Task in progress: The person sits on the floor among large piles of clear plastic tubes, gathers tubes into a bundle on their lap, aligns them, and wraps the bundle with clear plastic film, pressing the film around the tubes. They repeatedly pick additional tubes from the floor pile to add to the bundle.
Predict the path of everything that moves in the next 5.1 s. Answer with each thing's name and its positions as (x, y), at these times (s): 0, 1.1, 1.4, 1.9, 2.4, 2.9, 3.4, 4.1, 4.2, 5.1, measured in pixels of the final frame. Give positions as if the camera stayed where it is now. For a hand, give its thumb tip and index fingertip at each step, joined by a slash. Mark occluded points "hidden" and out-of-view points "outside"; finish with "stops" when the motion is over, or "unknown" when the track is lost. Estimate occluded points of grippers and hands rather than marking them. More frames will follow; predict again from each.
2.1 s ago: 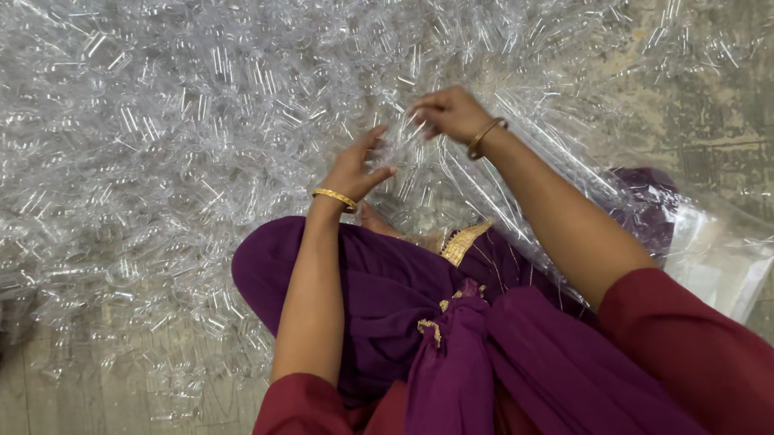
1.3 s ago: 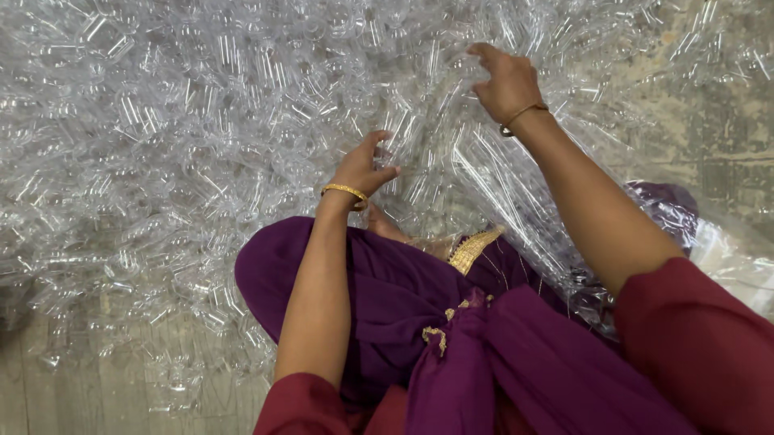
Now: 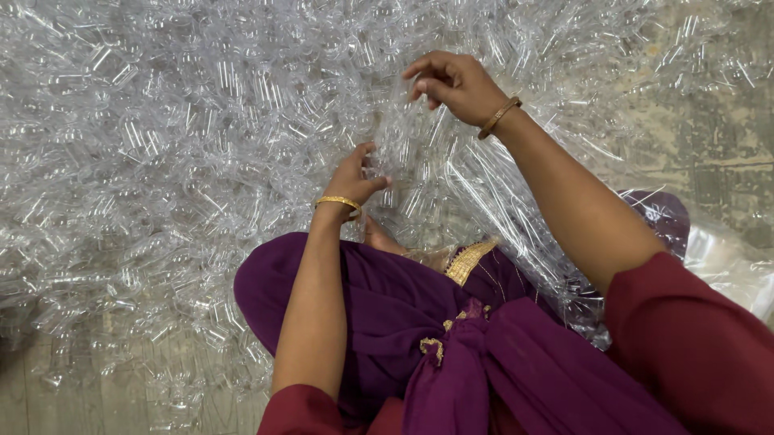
long stack of clear plastic tubes: (392, 133) (333, 103) (305, 104) (370, 100) (338, 69) (321, 54) (331, 68) (378, 78) (395, 68) (643, 311)
left hand: (389, 183)/(375, 146) (365, 145)/(333, 111) (340, 136)/(302, 111) (366, 149)/(348, 105) (378, 124)/(355, 83) (372, 110)/(334, 74) (368, 106)/(332, 78) (407, 125)/(389, 79) (415, 122)/(403, 78) (651, 266)/(665, 254)

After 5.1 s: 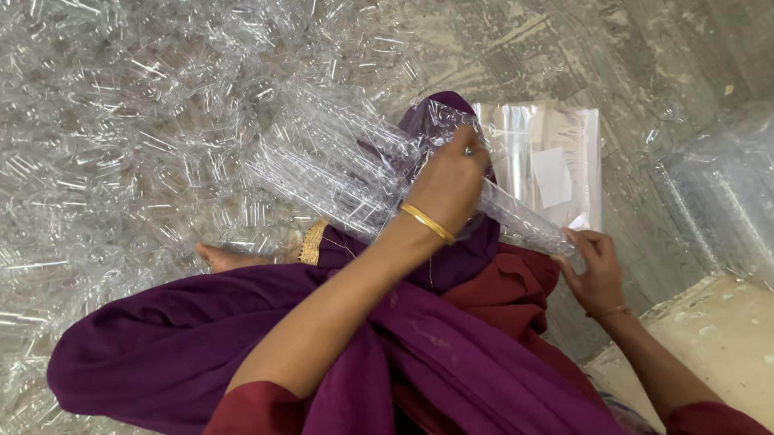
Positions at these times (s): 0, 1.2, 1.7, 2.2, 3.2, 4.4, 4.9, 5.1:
clear plastic bag filled with tube stacks: (360, 167) (380, 160) (380, 130) hidden (552, 213) (663, 247) stops
white paper label: (551, 176) (551, 176) (551, 176) (551, 176) (551, 176) (551, 176) (554, 161) (537, 163)
left hand: (474, 174)/(480, 159) (555, 212)/(558, 185) (353, 247)/(355, 218) outside (532, 194)/(531, 157) (461, 199)/(485, 184) (486, 161)/(489, 147) (497, 157)/(490, 153)
right hand: (555, 257)/(568, 229) (555, 149)/(580, 129) outside (726, 292)/(686, 268) (573, 215)/(558, 227) (601, 271)/(615, 299) (514, 174)/(521, 166) (514, 175)/(516, 172)

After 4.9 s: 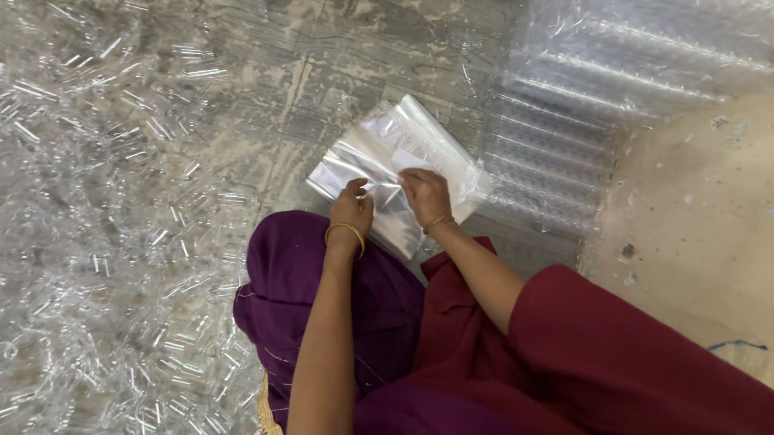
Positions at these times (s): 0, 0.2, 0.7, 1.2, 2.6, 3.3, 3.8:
white paper label: (411, 164) (398, 180) (411, 199) (430, 257) stops
empty clear plastic bag: hidden hidden hidden (380, 179) (389, 190) (352, 245) (270, 288)
left hand: (369, 195)/(363, 180) (372, 187)/(368, 183) (369, 187)/(364, 177) (372, 192)/(371, 180) (387, 188)/(382, 189) (312, 247)/(309, 248) (90, 431)/(93, 425)
right hand: (399, 184)/(399, 174) (399, 187)/(398, 182) (403, 197)/(411, 193) (436, 170)/(436, 166) (406, 189)/(411, 177) (374, 210)/(370, 172) (370, 174)/(373, 143)

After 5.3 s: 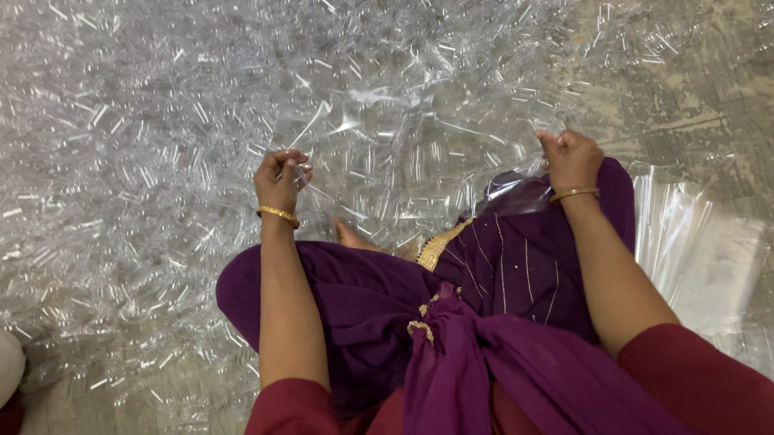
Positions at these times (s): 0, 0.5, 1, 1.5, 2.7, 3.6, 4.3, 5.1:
empty clear plastic bag: (417, 151) (405, 149) (406, 128) (384, 139) (577, 177) (469, 188) (392, 316) (392, 316)
left hand: (291, 156)/(295, 149) (280, 155)/(273, 133) (397, 167)/(410, 161) (378, 169)/(396, 139) (611, 276)/(667, 243) (329, 33)/(321, 34) (366, 162)/(355, 142) (381, 173)/(356, 145)
right hand: (540, 137)/(550, 152) (504, 149)/(508, 153) (459, 140)/(473, 157) (464, 174)/(471, 153) (426, 61)/(438, 43) (358, 223)/(343, 164) (547, 145)/(551, 143) (425, 167)/(430, 138)

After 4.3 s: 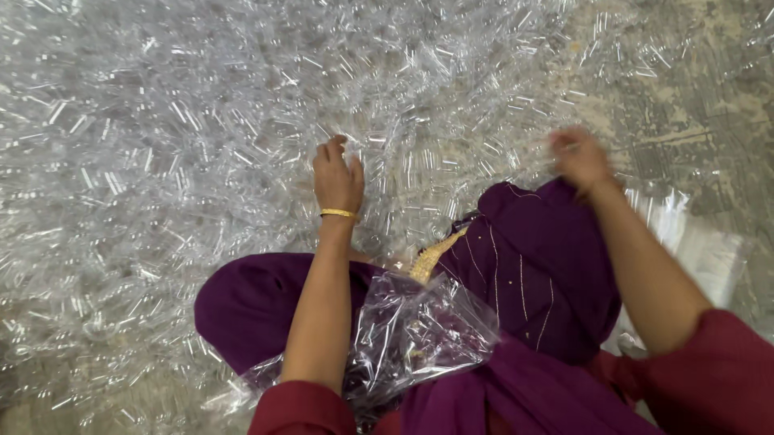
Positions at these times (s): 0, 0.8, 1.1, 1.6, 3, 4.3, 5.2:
long stack of clear plastic tubes: hidden (351, 177) (384, 198) (384, 208) (383, 192) (377, 181) (393, 189)
left hand: (355, 164)/(343, 143) (371, 178)/(345, 147) (405, 203)/(380, 167) (402, 212)/(377, 187) (391, 211)/(371, 183) (376, 212)/(364, 178) (377, 220)/(371, 181)
right hand: (539, 153)/(542, 150) (415, 171)/(421, 141) (441, 149)/(450, 116) (406, 194)/(402, 192) (431, 188)/(428, 160) (426, 164)/(413, 134) (424, 182)/(425, 168)

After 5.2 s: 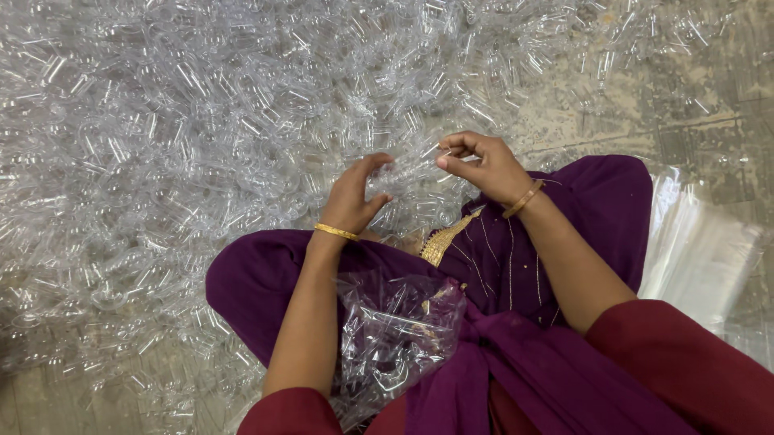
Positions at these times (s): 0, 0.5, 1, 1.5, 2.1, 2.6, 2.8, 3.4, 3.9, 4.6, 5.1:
long stack of clear plastic tubes: (409, 167) (385, 148) (387, 139) (406, 143) (392, 132) (416, 125) (413, 129) (432, 124) (446, 120) (431, 86) (441, 97)
left hand: (391, 199)/(386, 158) (392, 178)/(372, 142) (382, 179)/(364, 143) (391, 187)/(377, 149) (378, 181)/(358, 149) (390, 183)/(374, 147) (383, 186)/(370, 150) (394, 186)/(382, 148) (398, 187)/(388, 148) (400, 169)/(391, 139) (404, 176)/(396, 142)
right hand: (442, 161)/(442, 146) (459, 122)/(463, 126) (462, 140)/(461, 117) (452, 100)/(446, 111) (426, 103)/(426, 93) (468, 94)/(464, 90) (474, 122)/(472, 120) (483, 141)/(485, 135) (519, 73)/(514, 62) (415, 188)/(411, 152) (433, 155)/(461, 98)

